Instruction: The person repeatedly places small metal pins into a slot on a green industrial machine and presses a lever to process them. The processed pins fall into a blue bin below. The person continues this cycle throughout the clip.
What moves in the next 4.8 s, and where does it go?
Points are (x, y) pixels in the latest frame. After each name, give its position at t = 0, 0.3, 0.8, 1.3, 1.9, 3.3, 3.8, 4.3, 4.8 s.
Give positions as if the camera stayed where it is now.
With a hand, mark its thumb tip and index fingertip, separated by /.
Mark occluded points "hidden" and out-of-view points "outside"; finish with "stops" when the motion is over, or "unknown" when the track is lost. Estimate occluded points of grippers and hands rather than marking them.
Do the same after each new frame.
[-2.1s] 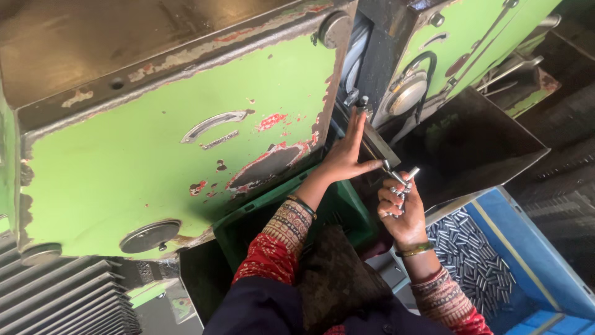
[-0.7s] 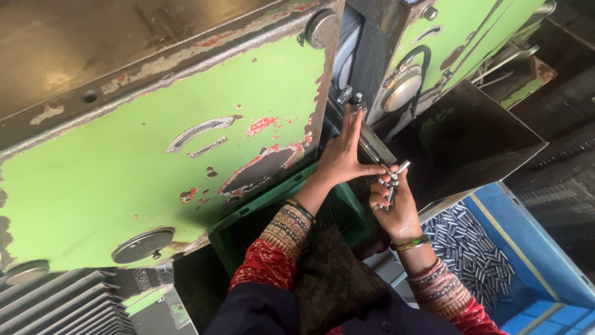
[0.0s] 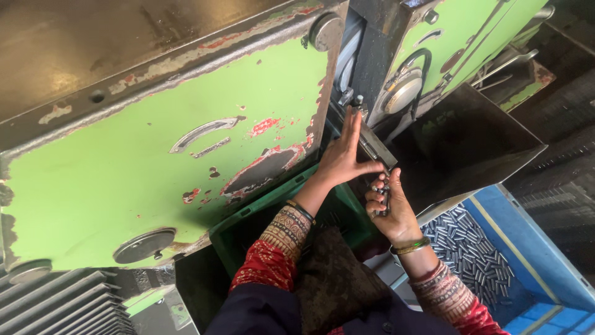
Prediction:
handful of small metal pins: (384, 194) (383, 204) (386, 197) (388, 204) (385, 198) (385, 198) (384, 206) (388, 201) (396, 201)
left hand: (381, 167)/(356, 111) (381, 162)/(358, 111) (374, 149)/(360, 112) (380, 160)/(359, 113) (382, 173)/(357, 114) (382, 170)/(356, 112) (383, 164)/(359, 111) (378, 152)/(361, 111) (382, 161)/(360, 113)
right hand: (401, 171)/(384, 181) (394, 192)/(382, 185) (396, 179)/(391, 178) (395, 191)/(383, 181) (392, 178)/(388, 179) (397, 176)/(391, 176) (392, 189)/(385, 186) (395, 181)/(392, 177) (403, 191)/(407, 182)

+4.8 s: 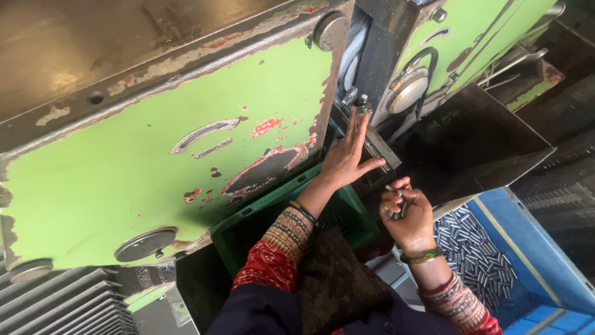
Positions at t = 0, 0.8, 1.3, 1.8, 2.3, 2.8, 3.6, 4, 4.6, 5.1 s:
handful of small metal pins: (398, 202) (398, 197) (393, 210) (383, 209) (387, 207) (379, 214) (382, 195) (388, 187) (376, 195) (386, 170)
left hand: (383, 161)/(362, 113) (385, 169)/(363, 113) (381, 158)/(360, 111) (381, 161)/(361, 114) (383, 162)/(362, 114) (381, 160)/(364, 115) (381, 166)/(361, 116) (378, 152)/(364, 115) (383, 163)/(364, 113) (376, 149)/(364, 114)
right hand: (404, 192)/(409, 183) (405, 176)/(409, 171) (397, 190)/(392, 179) (384, 199)/(377, 185) (397, 183)/(393, 180) (386, 201)/(376, 196) (394, 181)/(386, 185) (396, 190)/(391, 181) (386, 195)/(382, 192) (395, 179)/(396, 178)

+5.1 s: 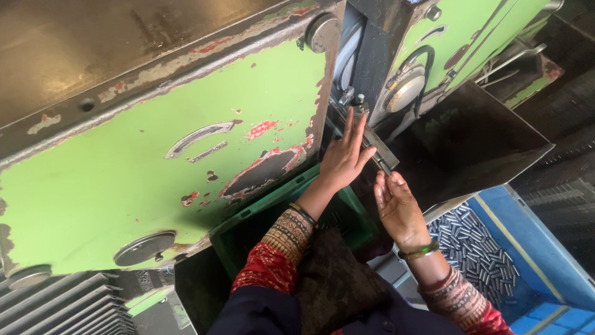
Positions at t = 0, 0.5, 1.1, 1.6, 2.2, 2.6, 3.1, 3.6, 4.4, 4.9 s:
handful of small metal pins: hidden hidden hidden hidden hidden hidden hidden (436, 243) (475, 253) (452, 255)
left hand: (374, 148)/(361, 113) (384, 171)/(364, 110) (375, 155)/(362, 111) (372, 147)/(364, 113) (361, 146)/(355, 120) (353, 139)/(347, 117) (348, 130)/(346, 117) (351, 134)/(347, 118) (351, 135)/(348, 118) (356, 139)/(349, 117)
right hand: (394, 178)/(395, 176) (395, 177)/(398, 176) (468, 266)/(494, 253) (435, 260)/(454, 236) (438, 255)/(436, 229) (423, 260)/(432, 226) (424, 256)/(416, 232) (425, 256)/(423, 235) (495, 227)/(476, 233) (466, 239)/(453, 240)

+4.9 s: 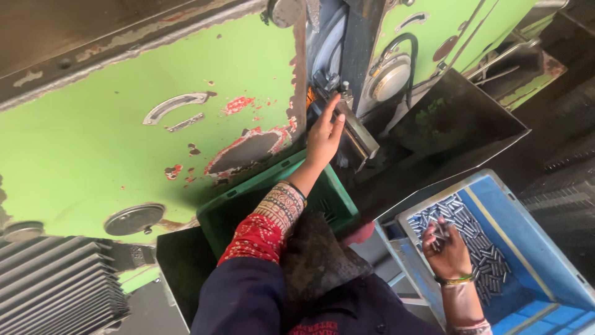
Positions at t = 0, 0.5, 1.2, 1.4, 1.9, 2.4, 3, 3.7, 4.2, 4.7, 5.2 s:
handful of small metal pins: (439, 234) (363, 175) (359, 180) (358, 176) (356, 178) (355, 181) (366, 178) (372, 179) (366, 189) (369, 180) (370, 186)
left hand: (343, 116)/(337, 95) (362, 155)/(332, 93) (360, 147)/(332, 87) (361, 156)/(336, 89) (352, 125)/(337, 89) (361, 141)/(336, 90) (364, 152)/(339, 91) (356, 128)/(344, 92) (361, 140)/(341, 92) (363, 150)/(340, 94) (360, 138)/(341, 94)
right hand: (453, 219)/(440, 220) (377, 152)/(363, 165) (377, 160)/(359, 162) (375, 151)/(361, 157) (373, 164)/(352, 158) (372, 170)/(352, 162) (376, 158)/(370, 156) (379, 162)/(372, 156) (366, 177)/(362, 164) (376, 156)/(373, 159) (375, 177)/(368, 166)

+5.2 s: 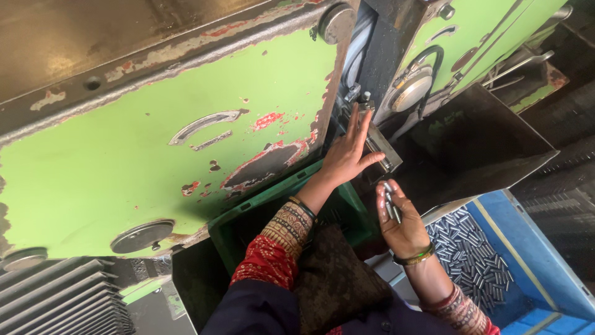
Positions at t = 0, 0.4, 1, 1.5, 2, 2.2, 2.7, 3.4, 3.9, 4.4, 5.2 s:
handful of small metal pins: (390, 204) (387, 197) (388, 195) (383, 187) (394, 193) (387, 193) (382, 195) (377, 192) (388, 168) hidden hidden
left hand: (383, 155)/(365, 109) (386, 172)/(366, 110) (382, 153)/(366, 108) (385, 167)/(365, 108) (381, 150)/(367, 109) (384, 152)/(367, 105) (384, 158)/(364, 107) (385, 160)/(366, 108) (378, 147)/(366, 111) (390, 175)/(371, 106) (375, 154)/(362, 106)
right hand: (395, 195)/(388, 183) (396, 176)/(392, 177) (400, 187)/(388, 177) (395, 171)/(390, 172) (402, 185)/(397, 177) (394, 178)/(392, 175) (393, 192)/(382, 180) (391, 190)/(381, 187) (397, 179)/(394, 174) (403, 180)/(397, 178) (444, 274)/(478, 257)

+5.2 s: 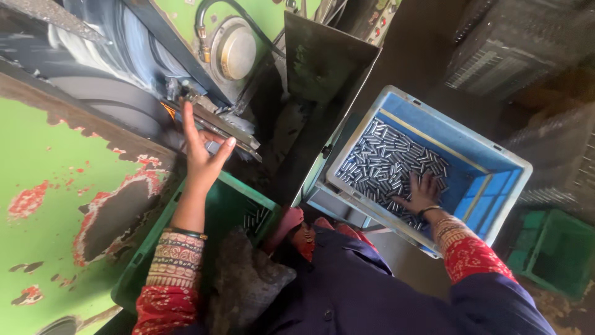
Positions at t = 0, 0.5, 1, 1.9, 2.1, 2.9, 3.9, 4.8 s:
handful of small metal pins: hidden hidden hidden (370, 185) (369, 179) (390, 183) (264, 190) (268, 191)
left hand: (233, 141)/(187, 103) (224, 135)/(189, 105) (216, 128)/(189, 105) (210, 129)/(186, 105) (209, 130)/(183, 107) (207, 136)/(181, 114) (230, 153)/(180, 113) (218, 143)/(183, 113)
right hand: (387, 197)/(410, 164) (361, 156)/(365, 132) (355, 176)/(359, 149) (366, 196)/(362, 186) (361, 188)/(363, 181) (393, 164)/(387, 163) (259, 171)/(254, 173) (268, 175)/(260, 169)

